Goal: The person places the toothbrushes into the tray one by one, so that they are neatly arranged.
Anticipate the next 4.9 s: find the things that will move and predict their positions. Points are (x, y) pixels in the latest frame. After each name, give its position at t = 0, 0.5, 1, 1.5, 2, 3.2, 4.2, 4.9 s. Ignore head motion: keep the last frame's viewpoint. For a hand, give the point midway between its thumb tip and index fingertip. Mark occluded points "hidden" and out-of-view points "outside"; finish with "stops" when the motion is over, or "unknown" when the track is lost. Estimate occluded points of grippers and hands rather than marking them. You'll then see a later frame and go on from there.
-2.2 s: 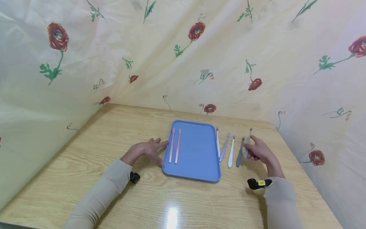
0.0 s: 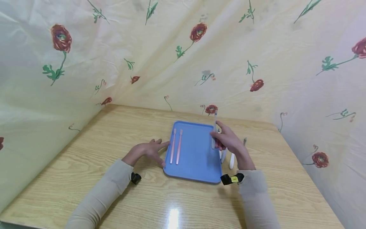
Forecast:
light gray toothbrush: (214, 130) (204, 132) (194, 134) (189, 136) (186, 140) (185, 147) stops
right hand: (219, 126) (209, 127) (197, 129) (190, 133) (190, 137) (189, 143) (191, 140) (192, 134)

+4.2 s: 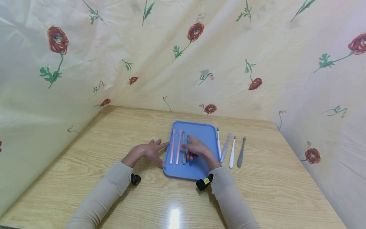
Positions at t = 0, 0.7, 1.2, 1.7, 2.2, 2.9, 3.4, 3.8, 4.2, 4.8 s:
right hand: (190, 140) (191, 134) (201, 130) (216, 129) (233, 129) (249, 137) (250, 143) (249, 147) (247, 149) (245, 150)

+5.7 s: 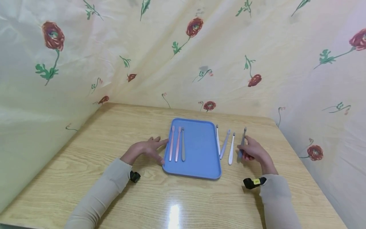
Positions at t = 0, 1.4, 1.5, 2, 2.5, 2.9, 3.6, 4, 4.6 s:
dark gray toothbrush: (242, 144) (230, 136) (228, 135) (221, 135) (209, 136) (202, 137) (194, 141) (191, 143) (189, 145)
right hand: (247, 141) (233, 134) (232, 133) (224, 133) (214, 133) (207, 135) (199, 138) (196, 139) (193, 141)

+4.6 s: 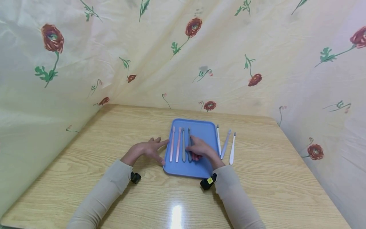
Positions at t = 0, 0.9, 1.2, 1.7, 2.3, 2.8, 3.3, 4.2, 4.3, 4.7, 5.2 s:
right hand: (194, 141) (194, 141) (197, 140) (202, 137) (213, 133) (223, 131) (235, 132) (242, 142) (242, 142) stops

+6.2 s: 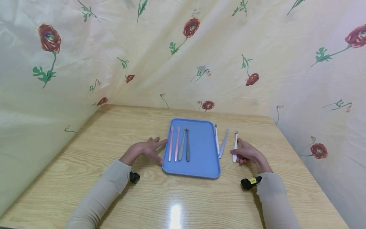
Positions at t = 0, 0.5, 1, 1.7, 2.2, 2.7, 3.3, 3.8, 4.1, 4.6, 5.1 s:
white toothbrush with wide handle: (236, 147) (236, 145) (236, 142) (234, 137) (231, 135) (229, 133) (221, 133) (215, 133) (211, 133) (205, 135) (200, 137)
right hand: (239, 145) (241, 143) (241, 139) (238, 134) (235, 132) (232, 131) (226, 130) (219, 131) (215, 131) (209, 132) (203, 134)

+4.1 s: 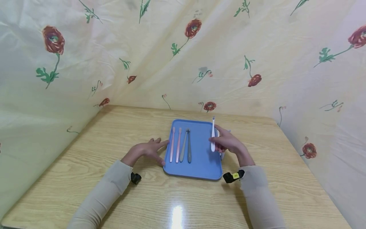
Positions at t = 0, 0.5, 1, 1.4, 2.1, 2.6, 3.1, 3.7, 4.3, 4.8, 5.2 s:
white toothbrush with wide handle: (213, 134) (207, 135) (202, 138) (198, 140) (197, 144) stops
right hand: (217, 132) (211, 132) (205, 135) (202, 137) (201, 142) (200, 143) (200, 143) (203, 141) (215, 133) (224, 131) (232, 132)

